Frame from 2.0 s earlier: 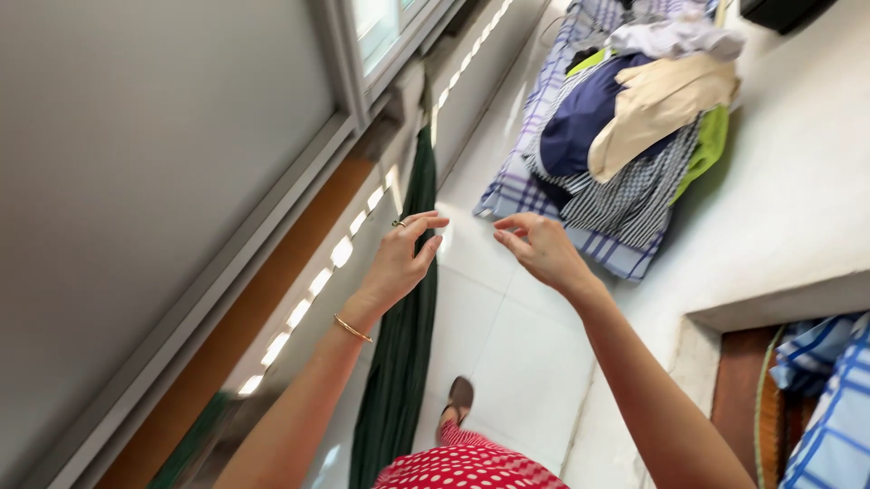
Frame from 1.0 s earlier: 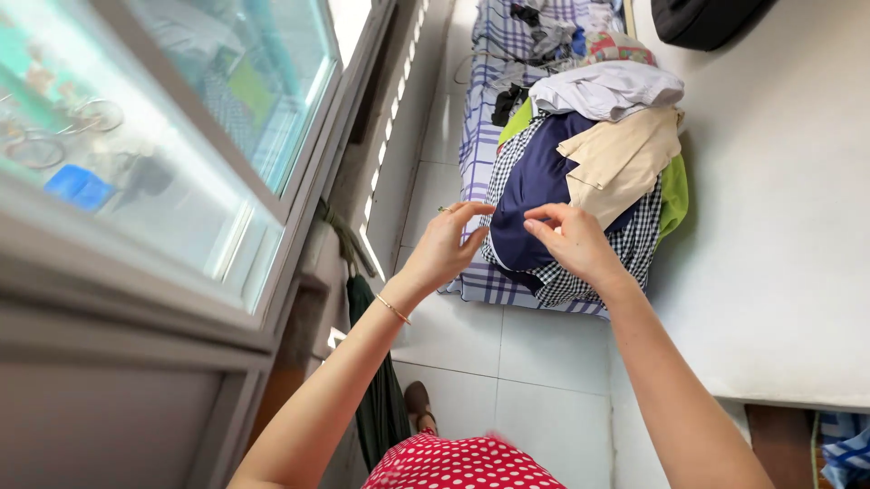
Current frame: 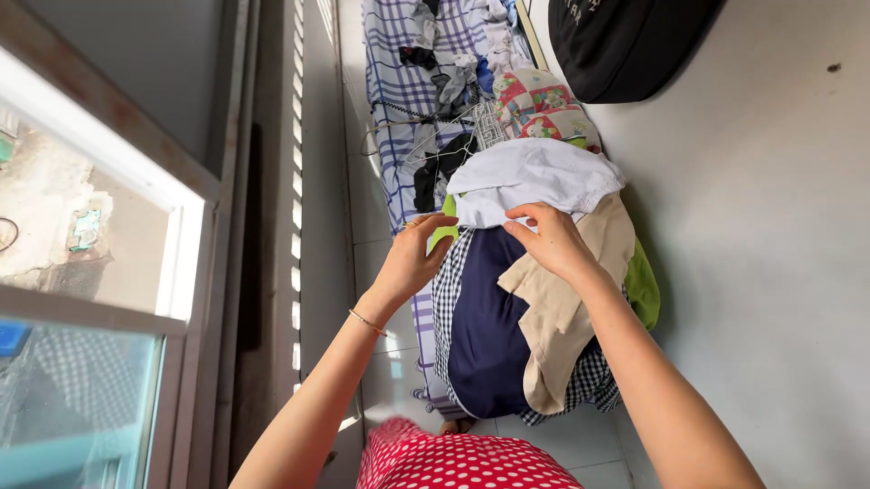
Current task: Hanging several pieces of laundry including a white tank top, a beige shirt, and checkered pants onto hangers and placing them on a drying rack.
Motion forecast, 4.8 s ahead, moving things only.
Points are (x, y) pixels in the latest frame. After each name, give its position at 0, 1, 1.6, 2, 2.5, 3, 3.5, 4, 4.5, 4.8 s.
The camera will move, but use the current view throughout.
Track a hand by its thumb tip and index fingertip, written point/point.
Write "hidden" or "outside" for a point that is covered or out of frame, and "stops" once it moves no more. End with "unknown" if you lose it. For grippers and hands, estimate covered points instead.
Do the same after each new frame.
beige t-shirt: (564, 312) (564, 312) (564, 312) (564, 312) (564, 312) (564, 312) (564, 312) (640, 234) (673, 207) (679, 200)
silver wire hanger: (459, 160) (459, 160) (453, 159) (451, 145) (447, 102) (611, 155) (756, 359) (687, 354) (663, 351) (672, 319)
left hand: (452, 237)/(455, 220) (438, 142)/(442, 130) (433, 166)/(425, 160) (431, 150)/(435, 146) (432, 114)/(438, 106) (531, 111)/(553, 119) (634, 182)/(639, 171) (638, 195)/(633, 183) (666, 167)/(661, 163) (608, 191)/(589, 188)
right hand: (506, 226)/(508, 214) (522, 161)/(556, 126) (519, 160)/(552, 127) (517, 159)/(550, 125) (518, 143)/(554, 109) (581, 88)/(587, 82) (752, 244)/(738, 237) (762, 283)/(765, 272) (748, 275)/(743, 273) (778, 275)/(736, 290)

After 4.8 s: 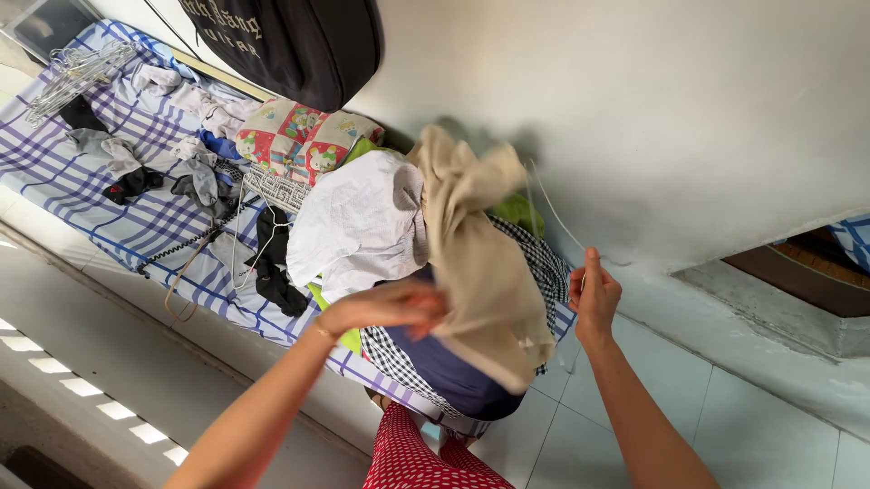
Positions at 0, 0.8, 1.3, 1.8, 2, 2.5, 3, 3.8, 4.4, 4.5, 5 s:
beige t-shirt: (483, 265) (479, 255) (412, 306) (434, 317) (433, 318) (407, 356) (412, 380) (405, 404) (401, 382) (396, 382) (371, 403)
silver wire hanger: (571, 258) (569, 291) (553, 286) (542, 281) (525, 265) (473, 138) (423, 89) (402, 137) (408, 200) (406, 199) (372, 231)
left hand: (433, 319)/(420, 324) (450, 182)/(447, 157) (295, 238)/(267, 226) (403, 275)/(410, 251) (385, 242)/(380, 235) (333, 255)/(332, 264) (329, 276)/(323, 288) (234, 324)/(238, 319) (178, 280)/(187, 266) (179, 279)/(188, 261) (178, 277)/(200, 247)
right hand: (589, 251)/(577, 280) (614, 263)/(584, 269) (587, 263)/(568, 267) (576, 262)/(558, 262) (575, 255)/(554, 253) (516, 137)/(504, 167) (427, 94)/(428, 130) (437, 108)/(451, 148) (417, 161)/(448, 193) (411, 164)/(443, 195) (342, 210)/(383, 235)

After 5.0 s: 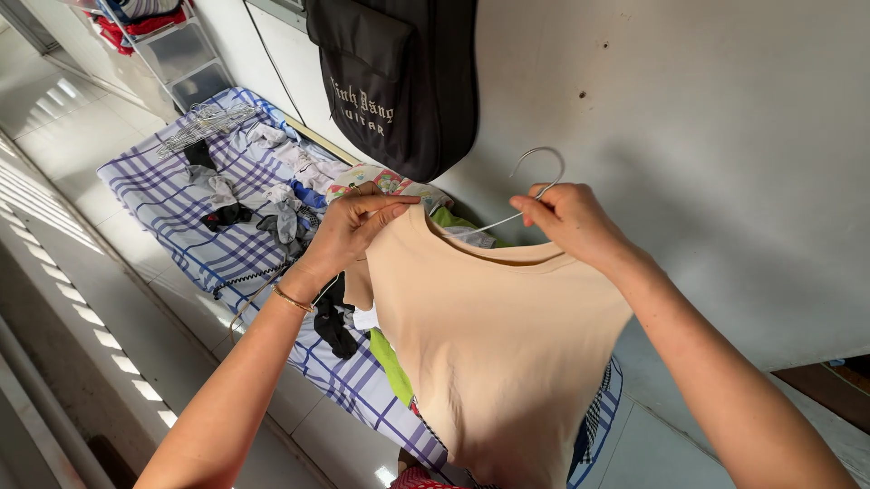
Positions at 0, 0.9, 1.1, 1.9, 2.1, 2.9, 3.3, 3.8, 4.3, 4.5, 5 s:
beige t-shirt: (496, 346) (471, 334) (468, 338) (490, 327) (519, 338) outside outside outside outside outside hidden
silver wire hanger: (517, 228) (511, 209) (521, 210) (534, 187) (568, 186) (865, 362) outside hidden hidden hidden hidden
left hand: (403, 212)/(415, 200) (429, 199)/(431, 192) (446, 197)/(455, 191) (442, 173)/(446, 166) (464, 165)/(471, 159) (676, 294)/(684, 283) outside outside unknown
right hand: (517, 198)/(536, 225) (513, 180)/(532, 211) (520, 178)/(540, 211) (652, 344)/(670, 342) (717, 360)/(740, 353) outside outside unknown

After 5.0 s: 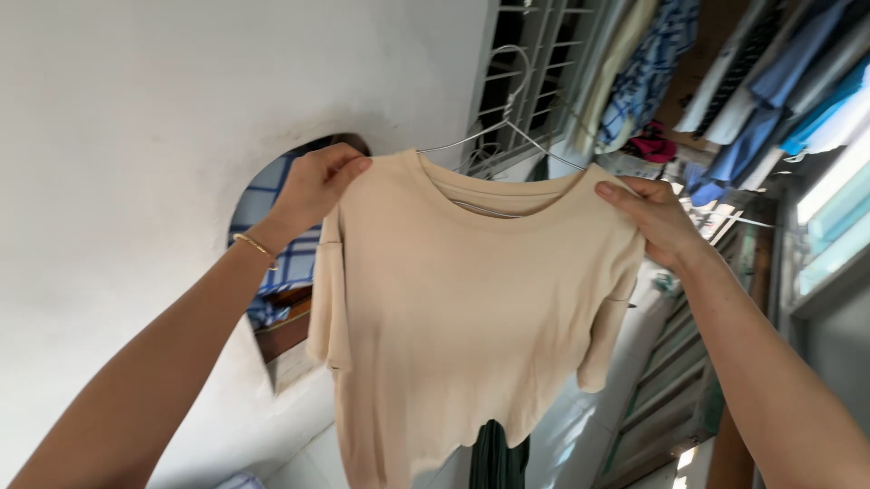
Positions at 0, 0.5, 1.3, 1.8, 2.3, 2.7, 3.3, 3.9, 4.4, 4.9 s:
beige t-shirt: (469, 306) (516, 265) (599, 237) (655, 219) (698, 204) (718, 187) (709, 162) (711, 140) (703, 120) (701, 94)
silver wire hanger: (503, 149) (568, 117) (672, 99) (738, 94) (777, 79) (803, 65) (787, 50) (759, 47) (742, 33) (744, 17)
left hand: (367, 163)/(363, 169) (433, 133)/(429, 135) (558, 106)/(561, 104) (625, 99)/(627, 96) (706, 110)/(711, 103) (683, 90)/(684, 69) (712, 98)/(716, 83) (708, 101)/(710, 88) (735, 71)/(740, 60) (761, 28)/(755, 22)
right hand: (602, 189)/(593, 188) (664, 168)/(654, 168) (754, 161)/(750, 163) (813, 152)/(811, 155) (827, 139)/(826, 141) (842, 127)/(842, 130) (820, 99)/(820, 103) (784, 86)/(782, 91) (759, 66)/(760, 70) (738, 49)/(742, 47)

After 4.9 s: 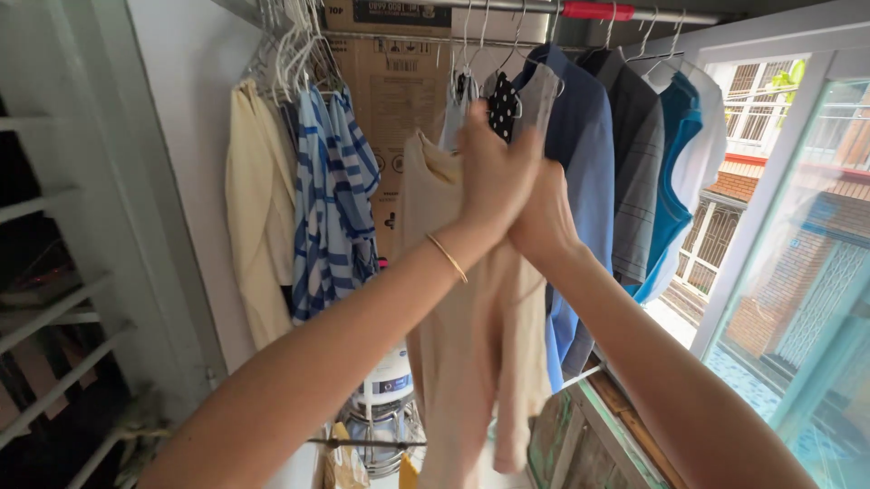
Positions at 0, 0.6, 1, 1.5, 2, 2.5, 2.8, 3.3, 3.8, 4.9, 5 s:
beige t-shirt: (476, 312) (453, 226) (442, 224) (449, 230) (443, 235) (448, 236) (458, 231) stops
silver wire hanger: (483, 122) (442, 31) (433, 23) (445, 44) (446, 51) (447, 55) (452, 46) (447, 59) (447, 59) hidden hidden
left hand: (530, 130)/(495, 113) (473, 61)/(446, 26) (470, 50)/(439, 11) (470, 64)/(435, 28) (467, 72)/(439, 35) (467, 72)/(453, 45) (490, 66)/(476, 39) (508, 106)/(513, 90) (519, 136)/(529, 123) (595, 390)/(616, 377) (607, 435)/(637, 416)
right hand: (498, 193)/(507, 187) (464, 78)/(465, 83) (459, 75)/(460, 85) (465, 78)/(468, 91) (466, 88)/(466, 102) (460, 94)/(480, 85) (503, 60)/(523, 55) (526, 82)/(529, 80) (564, 126)/(567, 120) (630, 431)/(638, 416) (651, 481)/(663, 464)

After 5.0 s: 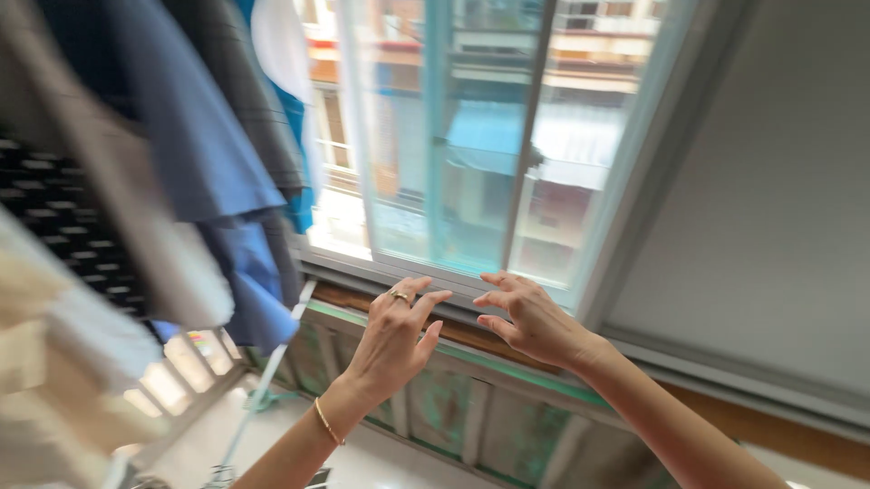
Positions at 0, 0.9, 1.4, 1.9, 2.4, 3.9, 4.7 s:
left hand: (439, 323)/(446, 290) (823, 410)/(844, 404) outside outside unknown
right hand: (481, 323)/(477, 304) outside outside outside unknown

